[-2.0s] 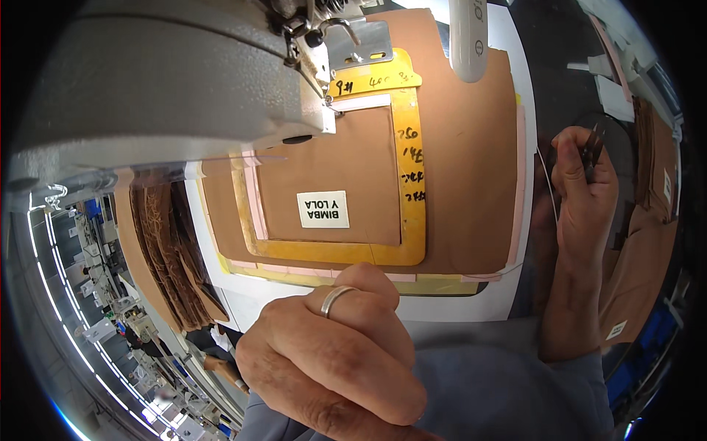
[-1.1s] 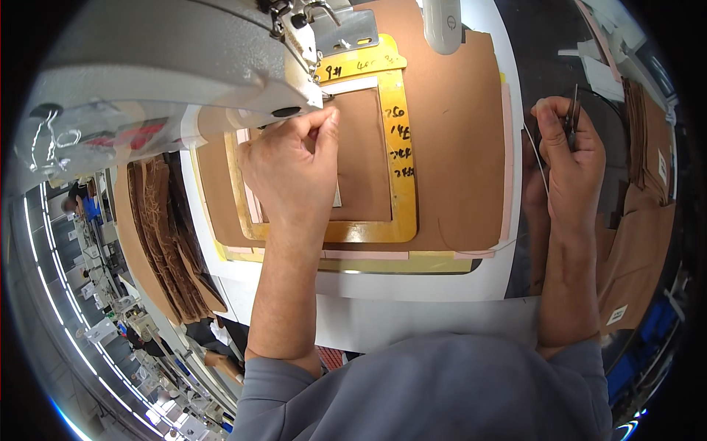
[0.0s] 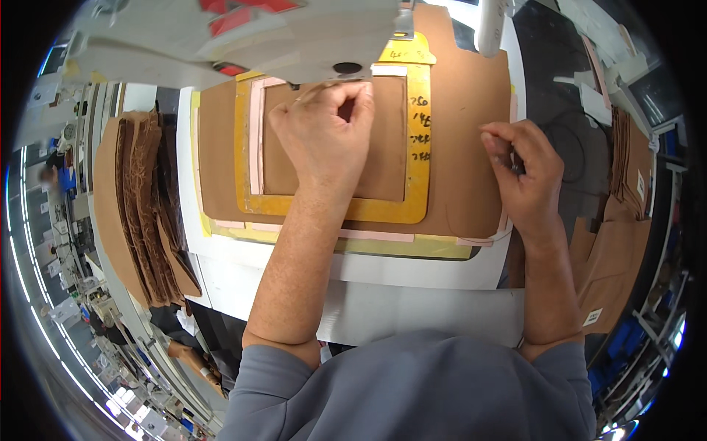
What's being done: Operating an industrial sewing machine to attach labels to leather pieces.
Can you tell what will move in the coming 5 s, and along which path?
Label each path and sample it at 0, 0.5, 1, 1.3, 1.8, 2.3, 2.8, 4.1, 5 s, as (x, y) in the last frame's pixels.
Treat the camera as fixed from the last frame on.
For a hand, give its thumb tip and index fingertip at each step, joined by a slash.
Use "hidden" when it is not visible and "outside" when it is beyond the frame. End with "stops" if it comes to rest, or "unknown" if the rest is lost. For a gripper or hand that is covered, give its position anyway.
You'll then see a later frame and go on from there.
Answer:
metal thread snips: (516, 161) (427, 96) (418, 97) (424, 86) (414, 90) (411, 86) (408, 88) (419, 80) (419, 80)
thin brown sewing thread: hidden hidden (382, 101) (368, 82) (385, 95) (379, 94) (381, 97) hidden hidden
left hand: (367, 91)/(360, 99) (387, 115)/(385, 119) (380, 111)/(378, 110) (361, 96)/(359, 99) (379, 105)/(376, 105) (376, 105)/(374, 103) (375, 107)/(373, 105) (356, 86)/(347, 91) (357, 87)/(352, 97)
right hand: (486, 137)/(492, 125) (395, 108)/(397, 85) (389, 102)/(395, 79) (400, 90)/(398, 66) (402, 99)/(395, 74) (392, 97)/(392, 75) (395, 97)/(394, 74) (410, 89)/(412, 65) (409, 91)/(412, 68)

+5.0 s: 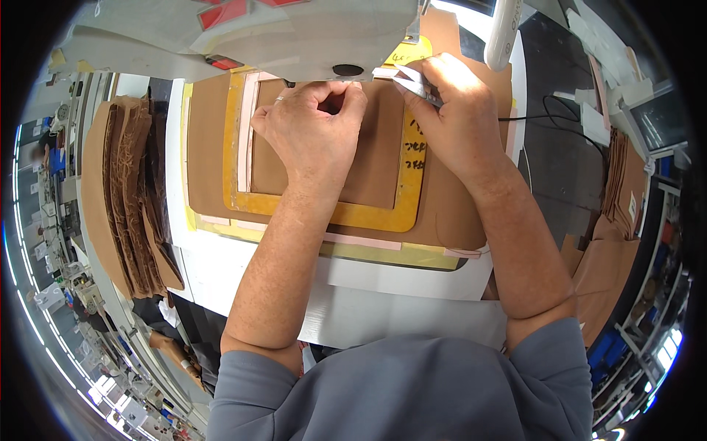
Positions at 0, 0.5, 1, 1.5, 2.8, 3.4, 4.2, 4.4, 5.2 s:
metal thread snips: (418, 85) (418, 84) (414, 86) (409, 89) (555, 138) stops
thin brown sewing thread: hidden hidden hidden (350, 83) (336, 75) (333, 74) (350, 79) (351, 83) (344, 77)
left hand: (353, 88)/(346, 97) (354, 88)/(347, 99) (353, 87)/(345, 95) (345, 85)/(336, 82) (337, 81)/(329, 83) (335, 82)/(333, 82) (349, 87)/(343, 85) (357, 91)/(348, 86) (344, 85)/(335, 89)
right hand: (406, 95)/(411, 73) (406, 95)/(411, 73) (403, 96)/(409, 74) (405, 97)/(408, 81) (372, 73)/(375, 60) (361, 76)/(342, 62) (364, 79)/(366, 68) (361, 80)/(364, 66) (394, 59)/(400, 51)

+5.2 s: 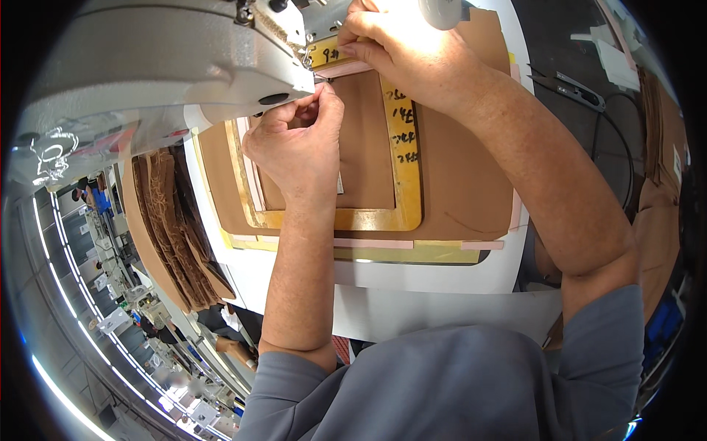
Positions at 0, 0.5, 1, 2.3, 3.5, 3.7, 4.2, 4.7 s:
right hand: (361, 48)/(360, 39) (360, 45)/(356, 35) (358, 43)/(356, 34) (357, 43)/(357, 36) (333, 70)/(328, 64) (339, 72)/(329, 66) stops

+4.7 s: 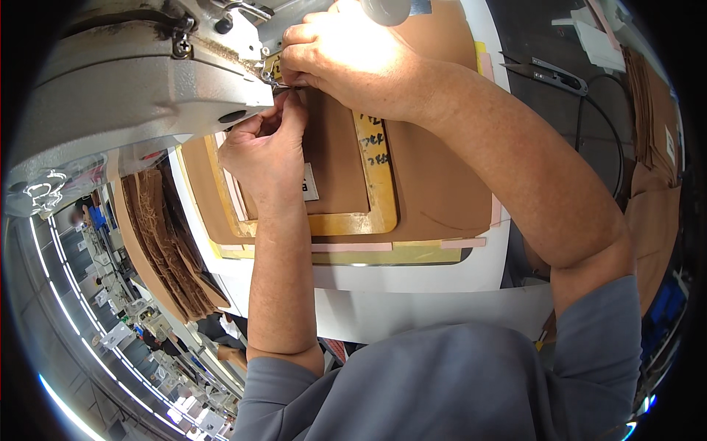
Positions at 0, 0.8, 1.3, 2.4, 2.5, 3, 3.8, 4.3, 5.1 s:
thin brown sewing thread: (288, 87) (286, 88) (299, 122) (315, 109) (309, 96) (301, 95) hidden hidden hidden
left hand: (292, 93)/(288, 95) (287, 92)/(286, 97) (395, 324)/(375, 331) (328, 134)/(320, 130) (306, 113)/(296, 101) (295, 101)/(294, 107) (297, 96)/(300, 99) stops
right hand: (308, 78)/(297, 70) (304, 78)/(292, 70) (315, 42)/(313, 42) (322, 39)/(320, 39) (324, 42)/(320, 37) (326, 67)/(320, 61) (328, 71)/(313, 66) (332, 67)/(319, 61) (332, 67)/(317, 57)

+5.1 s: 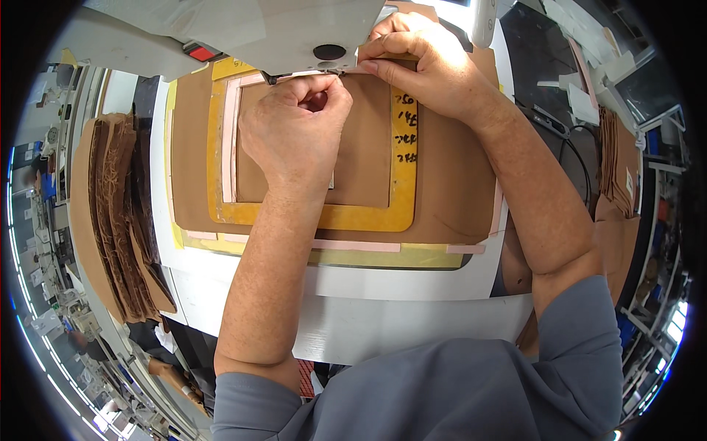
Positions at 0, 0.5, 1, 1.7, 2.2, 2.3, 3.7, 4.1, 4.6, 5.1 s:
right hand: (369, 70)/(359, 57) (368, 72)/(358, 57) (368, 72)/(357, 58) (367, 72)/(356, 57) (359, 78)/(362, 68) (359, 74)/(366, 66) (365, 65)/(373, 57) stops

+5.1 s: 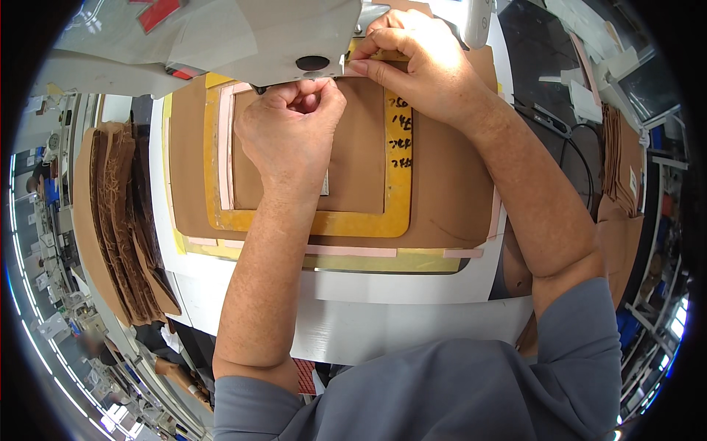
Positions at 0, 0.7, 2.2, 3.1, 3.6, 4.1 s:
thin brown sewing thread: hidden hidden (328, 78) (356, 36) (382, 20) hidden
right hand: (358, 69)/(367, 57) (348, 71)/(342, 59) (343, 67)/(340, 60) (381, 17)/(387, 13) outside (375, 72)/(373, 46)

